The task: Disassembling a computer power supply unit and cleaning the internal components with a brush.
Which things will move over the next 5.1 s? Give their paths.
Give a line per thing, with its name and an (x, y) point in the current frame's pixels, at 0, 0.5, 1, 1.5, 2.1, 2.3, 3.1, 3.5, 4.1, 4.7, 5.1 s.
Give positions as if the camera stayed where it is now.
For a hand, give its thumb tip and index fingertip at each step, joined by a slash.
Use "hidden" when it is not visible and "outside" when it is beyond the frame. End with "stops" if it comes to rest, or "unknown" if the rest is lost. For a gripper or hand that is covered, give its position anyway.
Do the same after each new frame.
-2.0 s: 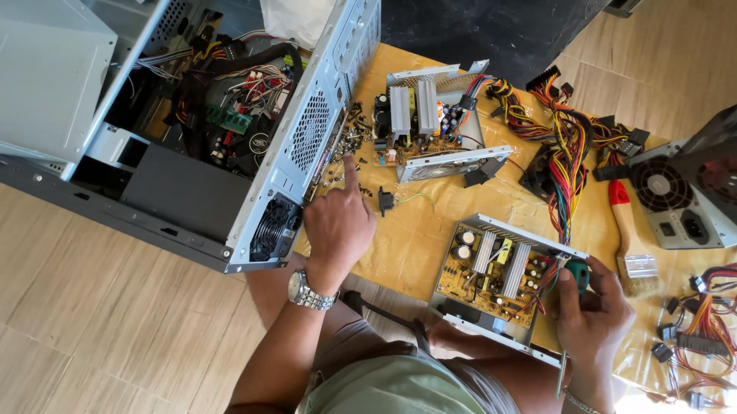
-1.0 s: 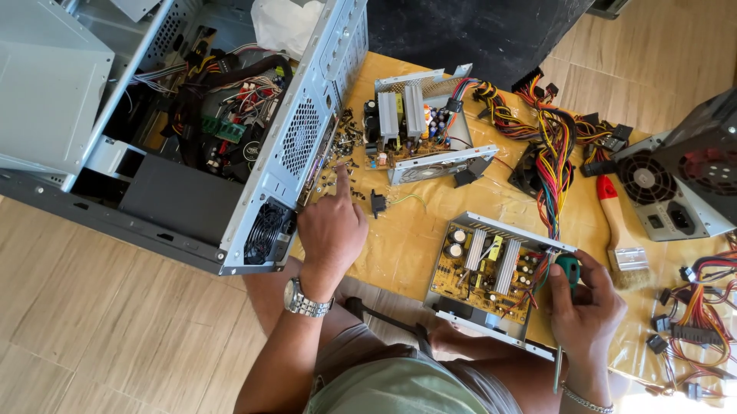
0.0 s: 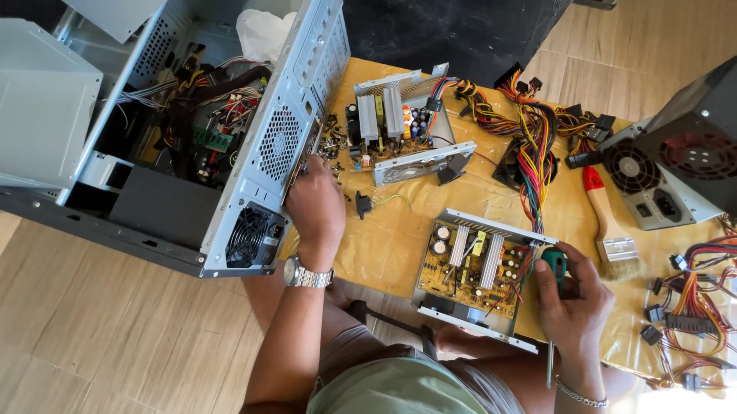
green-handled screwdriver: (553, 283) (559, 293) (674, 403) (638, 399) (625, 390) (625, 386) (620, 362) (702, 392) (729, 400) (724, 316) (685, 283)
small screw: hidden (382, 219) (433, 269) (457, 315) (470, 328) (473, 326) (497, 326) (551, 322) (603, 336) (642, 292) hidden
left hand: (329, 166)/(322, 166) (375, 225)/(384, 223) (424, 274)/(431, 272) (445, 317)/(451, 313) (459, 328)/(464, 327) (462, 329)/(467, 325) (489, 332)/(499, 317) (534, 284)/(521, 230) (542, 255)/(487, 224) (544, 250)/(489, 230) (541, 248)/(486, 225)
right hand: (542, 264)/(557, 249) (554, 267)/(567, 251) outside outside outside outside (711, 396)/(715, 365) outside outside (732, 317)/outside (675, 283)/(735, 276)

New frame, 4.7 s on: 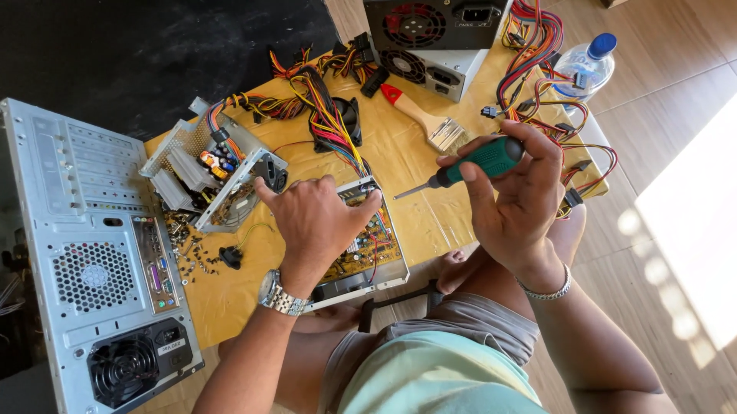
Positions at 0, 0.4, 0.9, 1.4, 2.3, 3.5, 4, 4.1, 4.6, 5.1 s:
green-handled screwdriver: (463, 170) (432, 160) (416, 161) (379, 167) (369, 169) (358, 174) (359, 176) (364, 173) (350, 170) (359, 163)
left hand: (376, 191)/(330, 206) (375, 190)/(328, 202) (373, 190)/(328, 203) (373, 188)/(334, 203) (366, 194)/(332, 199) (357, 199)/(332, 204) (355, 198)/(331, 198) (358, 200)/(332, 199) (352, 199)/(332, 199) (370, 202)/(327, 203)
right hand: (469, 166)/(500, 138) (427, 165)/(456, 128) (400, 171)/(425, 131) (373, 182)/(367, 140) (355, 184)/(347, 146) (354, 196)/(335, 168) (350, 193)/(336, 164) (346, 189)/(344, 152) (339, 187)/(322, 143) (352, 179)/(330, 133)

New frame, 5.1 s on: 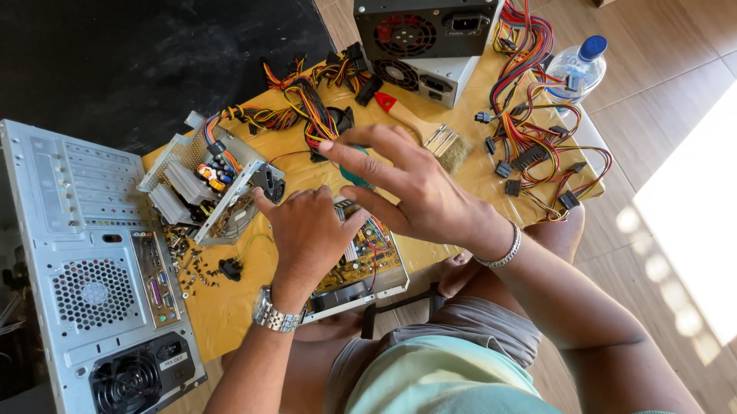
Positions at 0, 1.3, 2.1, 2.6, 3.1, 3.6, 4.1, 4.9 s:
green-handled screwdriver: (355, 174) hidden (434, 173) (404, 187) (404, 178) (410, 172) (410, 173) (406, 181)
open power supply with red fan: (352, 252) (353, 253) (347, 254) (340, 253) (348, 256) (358, 260) (352, 254) (337, 246)
left hand: (368, 208)/(325, 211) (362, 207)/(331, 216) (346, 229)/(319, 204) (337, 327)/(292, 275) (307, 289)/(300, 261) (303, 281)/(306, 265) (286, 275)/(302, 261) (314, 313)/(306, 299)
right hand: (348, 189)/(326, 145) (305, 171)/(352, 165) (422, 195)/(444, 168) (405, 213)/(415, 199) (412, 204)/(421, 192) (420, 204)/(432, 192) (419, 204)/(432, 193) (422, 157)/(429, 136)

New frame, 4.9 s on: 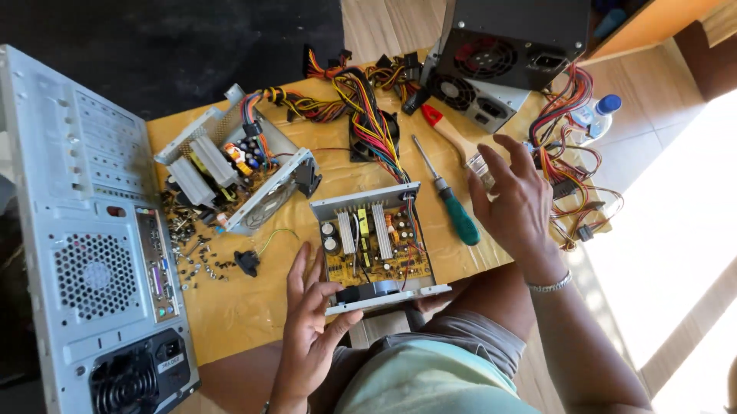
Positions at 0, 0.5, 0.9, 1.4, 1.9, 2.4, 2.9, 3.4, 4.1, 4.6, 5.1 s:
wooden brush with red tip: (463, 147) (489, 165) (429, 238) (417, 239) (422, 237) (410, 262) (422, 239) (417, 235) (436, 251) (448, 242) (443, 259)
open power supply with red fan: (374, 245) (347, 265) (344, 266) (351, 259) stops
left hand: (353, 312)/(345, 297) (358, 335)/(316, 311) (357, 330)/(313, 309) (370, 319)/(325, 306) (371, 318)/(325, 305) (370, 321)/(323, 309) (371, 320)/(326, 306) (371, 318)/(322, 308) (368, 320)/(322, 308) (370, 315)/(324, 307) (371, 311)/(326, 305)
right hand: (469, 169)/(479, 151) (483, 198)/(492, 169) (399, 253)/(403, 243) (380, 249)/(380, 239) (372, 235)/(385, 234) (370, 268)/(393, 270) (389, 249)/(390, 241) (377, 225)/(389, 226) (392, 254)/(403, 250) (417, 252)/(418, 254) (414, 271)/(417, 269)

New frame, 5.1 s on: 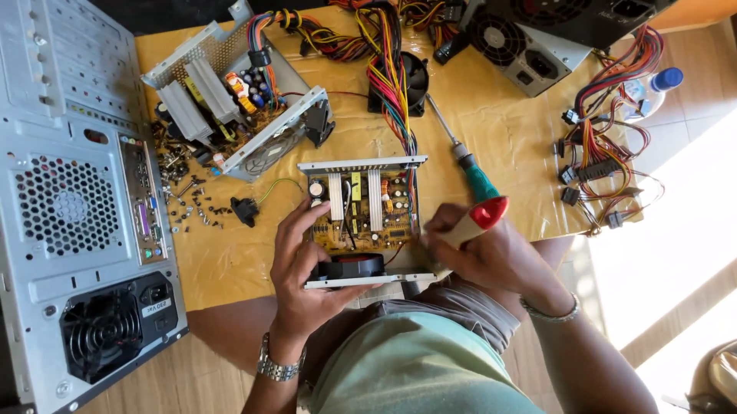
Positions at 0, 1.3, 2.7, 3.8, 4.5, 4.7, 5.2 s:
wooden brush with red tip: (461, 233) (429, 240) (430, 219) (396, 230) (359, 264) (355, 265) (372, 229)
open power supply with red fan: (364, 220) (369, 221) (399, 225) (391, 229) stops
left hand: (378, 281)/(329, 270) (368, 284)/(332, 268) (389, 285)/(343, 217) (376, 291)/(341, 220) (378, 296)/(336, 220) (379, 297)/(335, 221) (377, 297)/(327, 218)
right hand: (428, 243)/(431, 241) (392, 253)/(385, 240) (396, 215)/(403, 216) (370, 229)/(376, 226) (331, 271)/(341, 275) (328, 275)/(341, 275) (345, 230)/(351, 231)

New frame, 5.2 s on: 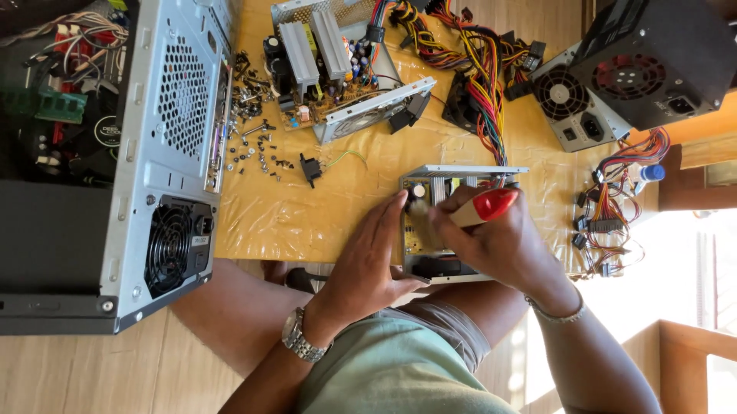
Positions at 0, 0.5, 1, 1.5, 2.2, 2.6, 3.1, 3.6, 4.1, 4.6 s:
wooden brush with red tip: (464, 215) (477, 195) (481, 225) (490, 219) (492, 208) (502, 202) (499, 205) (489, 221) (499, 217) (499, 215)
left hand: (419, 286)/(408, 197) (422, 285)/(408, 197) (418, 283)/(412, 202) (415, 283)/(414, 201) (414, 281)/(416, 203) (415, 280)/(420, 206) (415, 270)/(413, 199) (421, 273)/(421, 209) (425, 274)/(425, 242) (423, 273)/(426, 247)
right hand: (435, 210)/(441, 213) (452, 185)/(452, 191) (451, 233)/(454, 232) (456, 207)/(467, 208) (463, 196)/(479, 202) (478, 188)/(489, 194) (474, 187)/(482, 196) (461, 211)/(472, 217) (468, 213)/(480, 215) (473, 202)/(480, 204)

